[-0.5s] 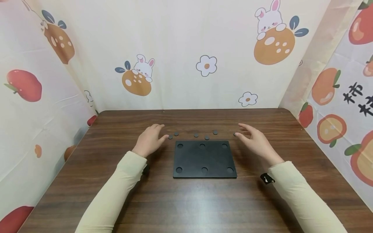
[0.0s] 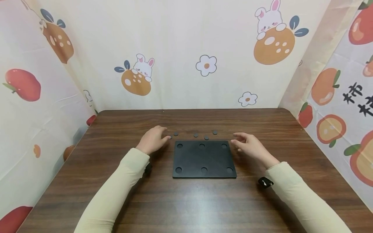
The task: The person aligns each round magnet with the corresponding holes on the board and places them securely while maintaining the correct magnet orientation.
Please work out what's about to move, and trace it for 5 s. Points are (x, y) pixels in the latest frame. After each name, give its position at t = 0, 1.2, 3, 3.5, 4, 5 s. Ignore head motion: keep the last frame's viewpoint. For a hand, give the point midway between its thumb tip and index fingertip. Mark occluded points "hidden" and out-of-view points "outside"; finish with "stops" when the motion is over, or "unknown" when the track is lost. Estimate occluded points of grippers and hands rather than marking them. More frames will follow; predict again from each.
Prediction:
small round black magnet: (171, 138) (171, 138) (172, 137) (175, 139) (179, 142) (180, 144)
left hand: (168, 134) (170, 140) (172, 142) (175, 142) (178, 145) (180, 147)
right hand: (233, 138) (229, 150) stops

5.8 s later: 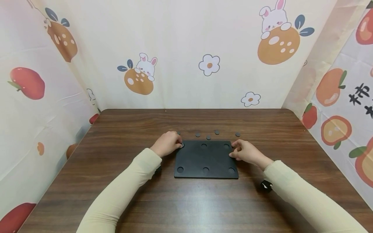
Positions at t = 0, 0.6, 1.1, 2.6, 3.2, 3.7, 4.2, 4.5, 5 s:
left hand: (182, 147) (182, 147) (181, 144) (177, 132) (177, 134) stops

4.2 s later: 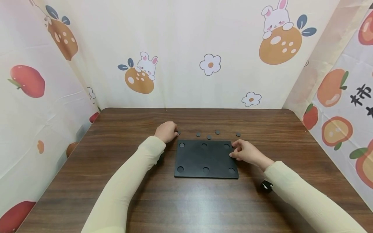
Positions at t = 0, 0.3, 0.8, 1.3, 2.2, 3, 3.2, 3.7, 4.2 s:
small round black magnet: (178, 133) (179, 132) (179, 133) (179, 135) (182, 140) (186, 149) (186, 152) (184, 159) (182, 165)
left hand: (177, 134) (177, 135) (177, 136) (177, 137) (180, 141) (184, 151) (184, 154) (182, 162) (180, 168)

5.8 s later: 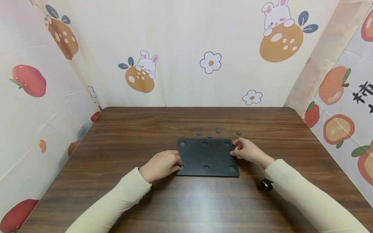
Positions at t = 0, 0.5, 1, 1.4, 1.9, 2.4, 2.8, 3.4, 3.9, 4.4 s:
left hand: (180, 170) (183, 166) (190, 154) (194, 144) (198, 136) (201, 131) (201, 129) (200, 134) stops

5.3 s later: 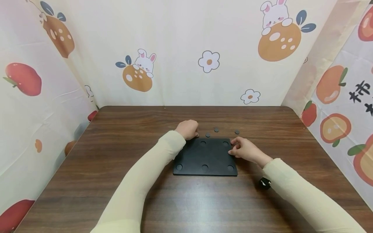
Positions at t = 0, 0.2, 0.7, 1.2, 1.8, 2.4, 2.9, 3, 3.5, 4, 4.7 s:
small round black magnet: (198, 133) (198, 133) (200, 134) (204, 138) (204, 141) stops
left hand: (198, 136) (198, 135) (201, 137) (203, 141) (204, 145) (204, 145) (203, 145) (203, 145) (203, 145) (201, 142) (185, 139)

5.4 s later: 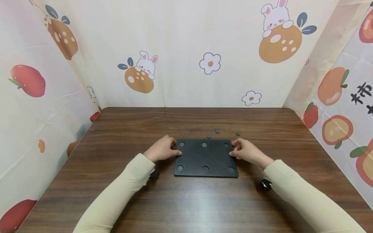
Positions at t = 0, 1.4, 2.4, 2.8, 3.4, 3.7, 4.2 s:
right hand: (231, 150) (232, 145) (217, 130) (213, 130) (210, 132) (209, 135) (209, 136)

